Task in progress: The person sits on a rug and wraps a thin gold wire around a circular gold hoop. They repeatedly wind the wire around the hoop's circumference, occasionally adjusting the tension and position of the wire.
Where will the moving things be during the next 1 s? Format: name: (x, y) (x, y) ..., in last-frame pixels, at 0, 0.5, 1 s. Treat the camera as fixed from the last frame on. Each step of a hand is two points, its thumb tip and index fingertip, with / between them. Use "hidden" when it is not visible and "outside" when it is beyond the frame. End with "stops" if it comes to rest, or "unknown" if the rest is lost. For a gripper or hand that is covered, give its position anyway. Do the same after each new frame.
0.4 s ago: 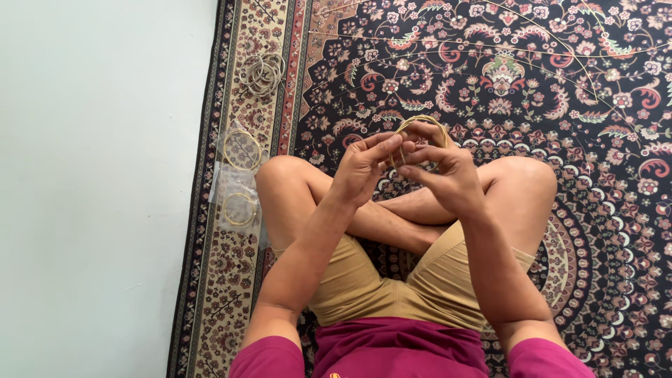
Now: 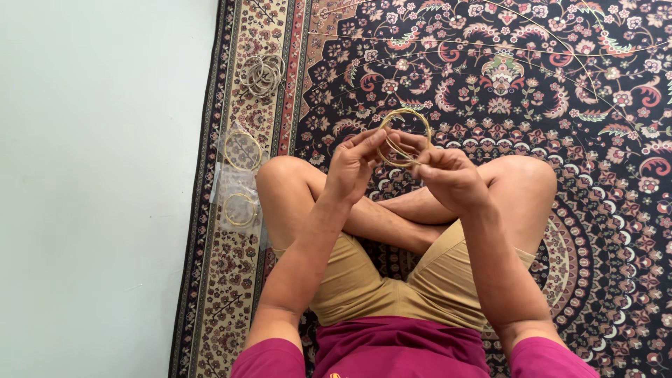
coiled gold wire hoop: (405, 138) (389, 124) (398, 122)
left hand: (384, 134)/(390, 129) (372, 123)/(375, 118) (373, 125)/(377, 117)
right hand: (421, 176)/(419, 176) (404, 160)/(406, 166) (389, 172)/(381, 175)

